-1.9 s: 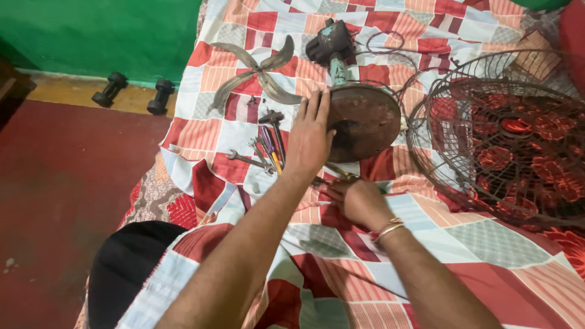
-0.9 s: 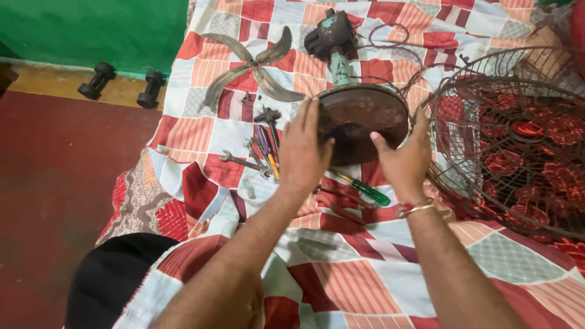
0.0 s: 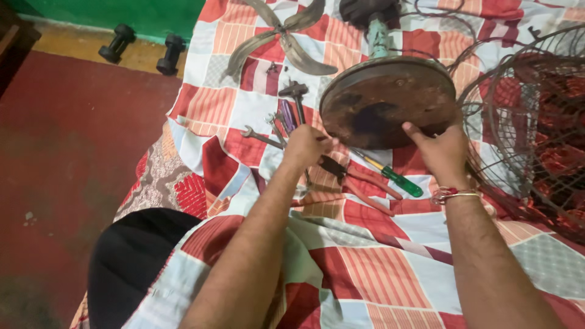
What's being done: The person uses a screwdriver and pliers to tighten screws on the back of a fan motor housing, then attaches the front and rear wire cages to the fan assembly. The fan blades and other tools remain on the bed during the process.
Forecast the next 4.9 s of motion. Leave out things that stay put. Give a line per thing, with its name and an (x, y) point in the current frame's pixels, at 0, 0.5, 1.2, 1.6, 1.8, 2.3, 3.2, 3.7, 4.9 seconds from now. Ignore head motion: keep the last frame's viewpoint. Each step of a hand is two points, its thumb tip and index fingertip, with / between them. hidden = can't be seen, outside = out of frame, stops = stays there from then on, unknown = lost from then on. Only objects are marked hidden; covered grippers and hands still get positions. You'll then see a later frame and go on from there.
red-handled pliers: (355, 180) (355, 180) (355, 180) (355, 180) (350, 180) (352, 168) (345, 171) stops
left hand: (334, 141)/(327, 148) (337, 137)/(334, 145) (333, 136)/(333, 144) (333, 142)/(329, 148) (319, 148)/(316, 145) (331, 165)/(325, 166) (338, 168)/(330, 171) (339, 163)/(331, 172) (343, 164)/(336, 183)
right hand: (405, 126)/(432, 105) (411, 127)/(437, 105) (408, 128)/(436, 108) (401, 142)/(438, 132) (356, 181)/(367, 173) (354, 178)/(360, 181) (339, 194)/(336, 189) (345, 182)/(339, 179) (342, 193)/(333, 183)

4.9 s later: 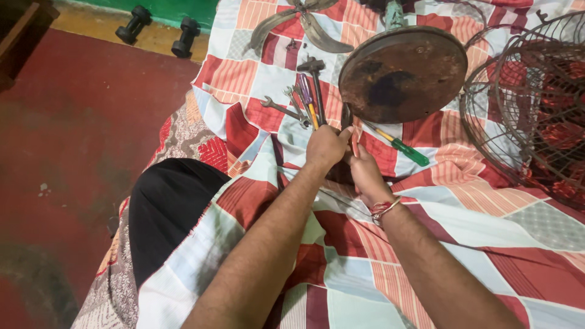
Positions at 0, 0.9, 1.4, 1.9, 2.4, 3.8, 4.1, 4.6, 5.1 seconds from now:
red-handled pliers: (350, 135) (352, 138) (355, 137) (351, 137) (360, 139) (370, 142) (370, 142) (353, 141) (358, 142)
green-handled screwdriver: (399, 145) (399, 145) (399, 145) (399, 145) (399, 145) (399, 145) (399, 145) (380, 145) (377, 148)
left hand: (352, 128)/(344, 146) (351, 125)/(339, 144) (356, 125)/(345, 142) (355, 128)/(345, 144) (344, 120)/(332, 124) (358, 104)/(327, 56) (333, 103)/(327, 94) (361, 153)/(349, 148) (369, 148)/(365, 154)
right hand: (350, 155)/(341, 147) (354, 146)/(339, 145) (359, 142)/(342, 143) (352, 151)/(342, 143) (358, 157)/(365, 140) (428, 87)/(477, 61) (380, 123)/(387, 117) (376, 150)/(378, 143) (368, 145)/(368, 138)

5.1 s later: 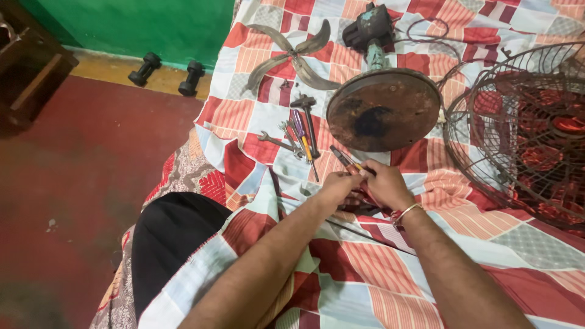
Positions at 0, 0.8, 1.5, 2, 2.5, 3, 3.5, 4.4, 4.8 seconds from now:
table fan body (motor, stand and base): (377, 73) (377, 73) (377, 73) (368, 71) (362, 71) (362, 74) (367, 80) (375, 92) (377, 97)
red-handled pliers: (351, 169) (320, 159) (246, 125) (241, 139) stops
green-handled screwdriver: (367, 174) (339, 170) (272, 138) stops
left hand: (363, 174)/(361, 180) (329, 157)/(322, 164) (247, 119)/(242, 132) (299, 111)/(286, 89) (356, 100)/(354, 68) (346, 119)/(345, 84) (345, 105)/(341, 112) (395, 83)/(376, 76) (392, 94)/(371, 81)
right hand: (362, 171)/(361, 165) (337, 152)/(339, 147) (277, 132)/(281, 119) (359, 76)/(367, 55) (365, 107)/(379, 68) (361, 120)/(372, 80) (369, 154)/(371, 124) (370, 171)/(377, 174) (400, 112)/(407, 110)

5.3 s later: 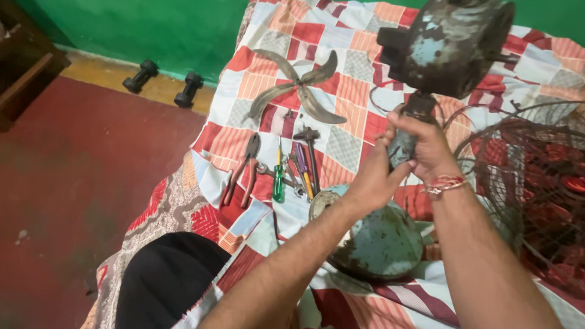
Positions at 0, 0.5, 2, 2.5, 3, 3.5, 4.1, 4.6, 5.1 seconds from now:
table fan body (motor, stand and base): (402, 151) (422, 127) (398, 116) (407, 108) (407, 120) (404, 125) stops
rear wire cage with open center: (544, 174) (544, 174) (544, 174) (544, 174) (544, 174) (544, 174) (544, 174) (544, 174) outside
left hand: (413, 163)/(395, 136) (417, 145)/(416, 110) (461, 91)/(430, 28) (450, 87)/(401, 16) (425, 99)/(404, 12) (342, 201)/(330, 151) (346, 207)/(344, 161) (342, 210)/(341, 162) (344, 212)/(341, 169)
right hand: (395, 115)/(394, 117) (416, 91)/(437, 85) (390, 93)/(407, 69) (399, 97)/(409, 76) (470, 104)/(508, 63) (440, 204)/(456, 180) (412, 212)/(426, 187) (445, 195)/(468, 175) (498, 209)/(500, 212)

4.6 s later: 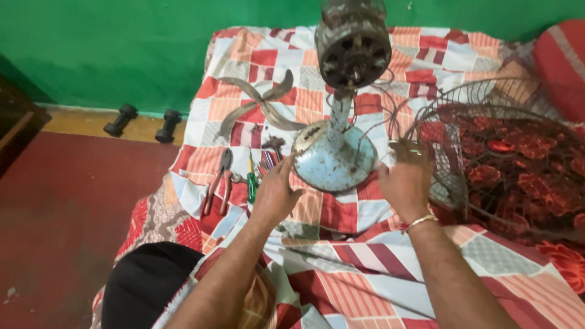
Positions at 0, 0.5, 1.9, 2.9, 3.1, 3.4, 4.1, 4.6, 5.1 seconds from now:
rear wire cage with open center: (503, 144) (505, 149) (514, 140) (472, 60) (419, 46) (379, 48) (350, 48) (347, 56) (345, 67)
left hand: (301, 192)/(293, 152) (304, 194)/(294, 159) (443, 173)/(445, 159) (345, 158)/(349, 134) (298, 156)/(297, 130) (276, 155)/(268, 132) (267, 156)/(258, 137) (263, 129)/(252, 138) (210, 71)/(215, 79)
right hand: (379, 164)/(391, 144) (428, 170)/(430, 172) (546, 179)/outside (561, 149)/(565, 144) (516, 135)/(525, 125) (489, 113)/(503, 98) (468, 105)/(478, 90) (468, 114)/(481, 107) (423, 135)/(421, 140)

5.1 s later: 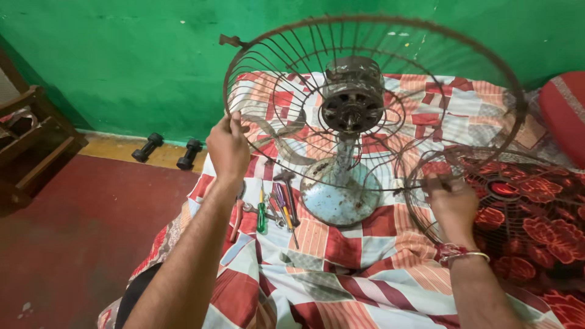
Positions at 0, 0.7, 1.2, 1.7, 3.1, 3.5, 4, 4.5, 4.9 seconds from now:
rear wire cage with open center: (356, 110) (357, 102) (352, 98) (354, 98) (356, 100) (359, 122) (353, 126) (348, 120) (338, 122)
left hand: (236, 111)/(239, 117) (229, 97)/(232, 102) (267, 162)/(275, 169) (312, 186)/(296, 194) (337, 116)/(316, 103) (334, 133)/(317, 125) (313, 154)/(308, 146) (276, 200)/(274, 197) (259, 189)/(255, 183)
right hand: (430, 176)/(429, 180) (438, 166)/(432, 167) (511, 90)/(495, 104) (463, 3)/(477, 14) (458, 41)/outside (465, 60)/(450, 49) (438, 111)/(467, 76) (316, 196)/(314, 187) (277, 211)/(277, 204)

